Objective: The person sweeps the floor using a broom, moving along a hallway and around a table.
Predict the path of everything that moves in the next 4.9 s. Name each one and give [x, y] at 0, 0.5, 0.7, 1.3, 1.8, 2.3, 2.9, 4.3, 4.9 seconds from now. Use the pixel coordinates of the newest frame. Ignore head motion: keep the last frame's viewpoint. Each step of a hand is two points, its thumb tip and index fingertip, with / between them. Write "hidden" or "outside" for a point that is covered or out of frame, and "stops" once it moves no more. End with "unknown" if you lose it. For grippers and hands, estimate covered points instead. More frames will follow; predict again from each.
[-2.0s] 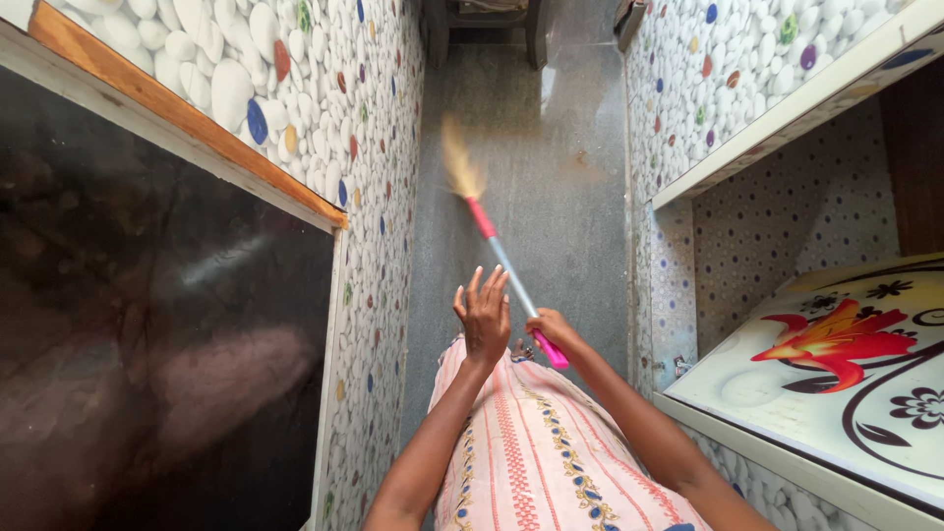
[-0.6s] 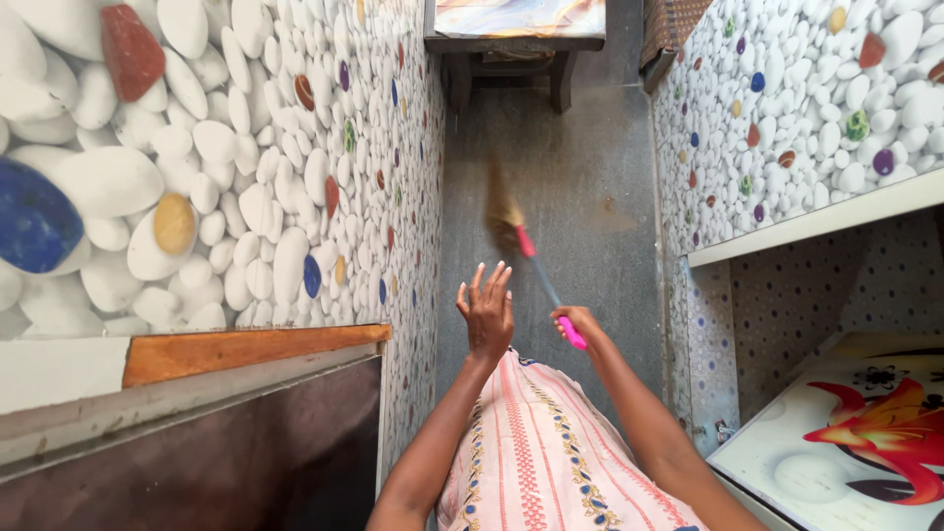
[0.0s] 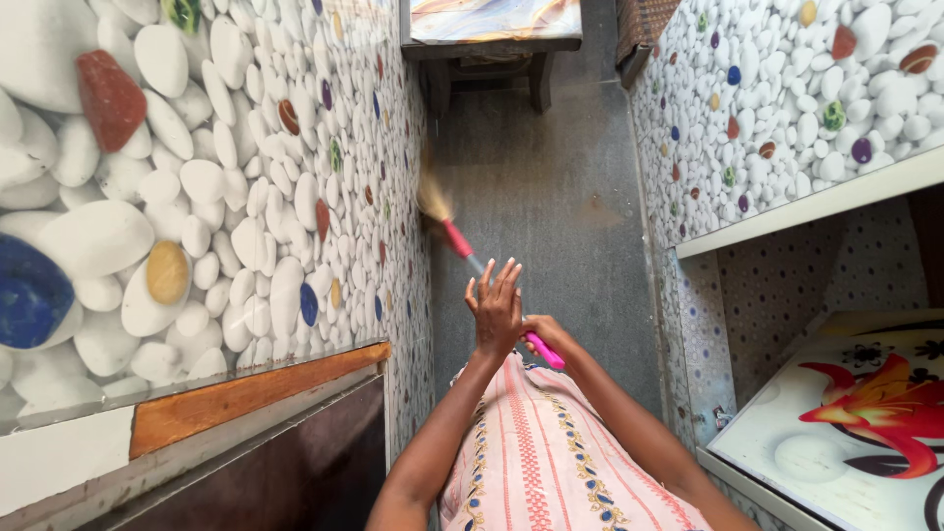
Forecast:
grass broom with pink and gray handle: [468, 254] [567, 266] [537, 268] [572, 343] [545, 442] [630, 378] [552, 385] [578, 247] [505, 220]
left hand: [518, 291]/[517, 267] [527, 316]/[527, 292] [542, 329]/[542, 304] [566, 397]/[564, 371] [599, 411]/[600, 387] [597, 421]/[599, 398] [600, 390]/[605, 366] [520, 284]/[522, 260] [526, 233]/[529, 206]
right hand: [520, 325]/[521, 330] [567, 335]/[572, 340] [564, 366]/[567, 363] [598, 416]/[600, 419] [634, 478]/[635, 484] [677, 447]/[668, 435] [613, 444]/[601, 424] [567, 314]/[573, 314] [542, 276]/[541, 277]

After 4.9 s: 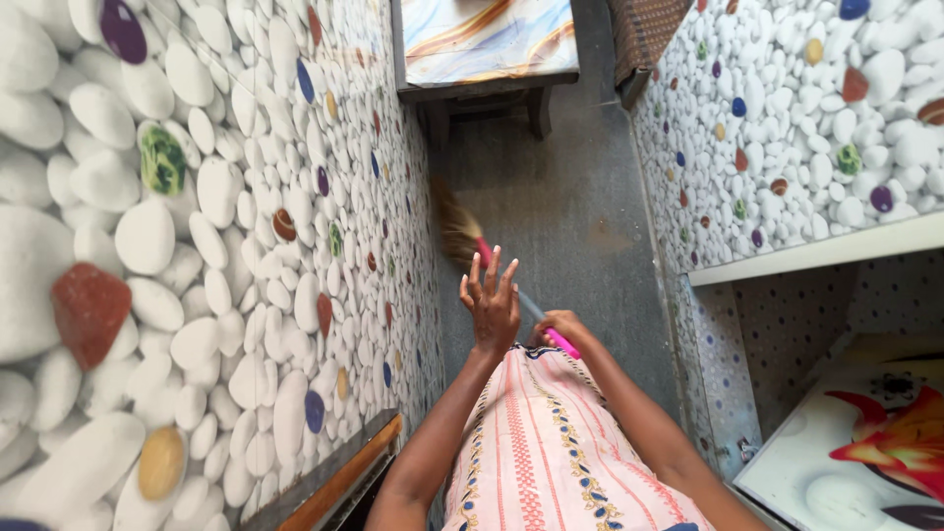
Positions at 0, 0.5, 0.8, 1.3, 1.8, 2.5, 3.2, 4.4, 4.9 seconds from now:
grass broom with pink and gray handle: [494, 267] [529, 220] [487, 238] [543, 207] [519, 176] [554, 165] [550, 111] [547, 166] [534, 160]
left hand: [513, 289]/[514, 262] [521, 252]/[521, 226] [531, 243]/[532, 218] [530, 235]/[531, 209] [524, 194]/[528, 168] [509, 163]/[514, 139] [526, 148]/[536, 124] [503, 160]/[515, 140] [511, 171]/[524, 152]
right hand: [535, 322]/[534, 324] [552, 303]/[551, 296] [528, 283]/[527, 286] [562, 282]/[564, 279] [538, 220]/[539, 225] [548, 214]/[549, 217] [554, 164]/[555, 168] [514, 218]/[511, 222] [526, 198]/[526, 203]

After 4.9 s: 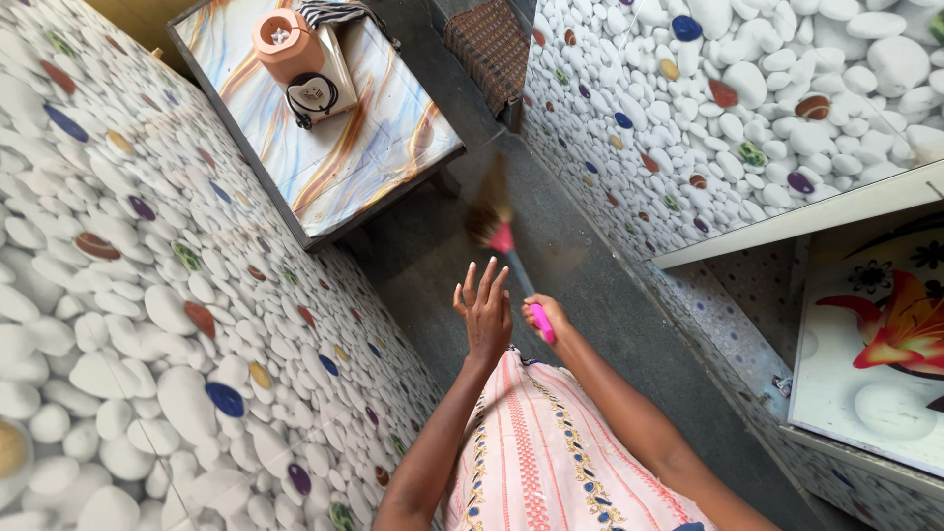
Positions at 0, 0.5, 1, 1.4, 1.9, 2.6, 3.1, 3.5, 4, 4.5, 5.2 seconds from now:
grass broom with pink and gray handle: [510, 255] [557, 272] [560, 314] [611, 324] [515, 396] [595, 337] [552, 412] [646, 359] [579, 349] [577, 302] [554, 271]
left hand: [502, 293]/[504, 271] [548, 311]/[550, 286] [572, 353]/[573, 329] [594, 370]/[598, 345] [591, 380]/[594, 355] [586, 389]/[587, 365] [609, 380]/[612, 356] [607, 379]/[612, 354] [617, 379]/[622, 354] [560, 361]/[563, 337] [520, 338]/[526, 322]
right hand: [522, 293]/[524, 297] [572, 345]/[577, 344] [592, 358]/[598, 364] [634, 409]/[636, 407] [568, 416]/[571, 426] [654, 435]/[647, 409] [621, 453]/[619, 452] [690, 425]/[691, 423] [629, 413]/[628, 412] [602, 373]/[601, 375] [560, 313]/[559, 316]

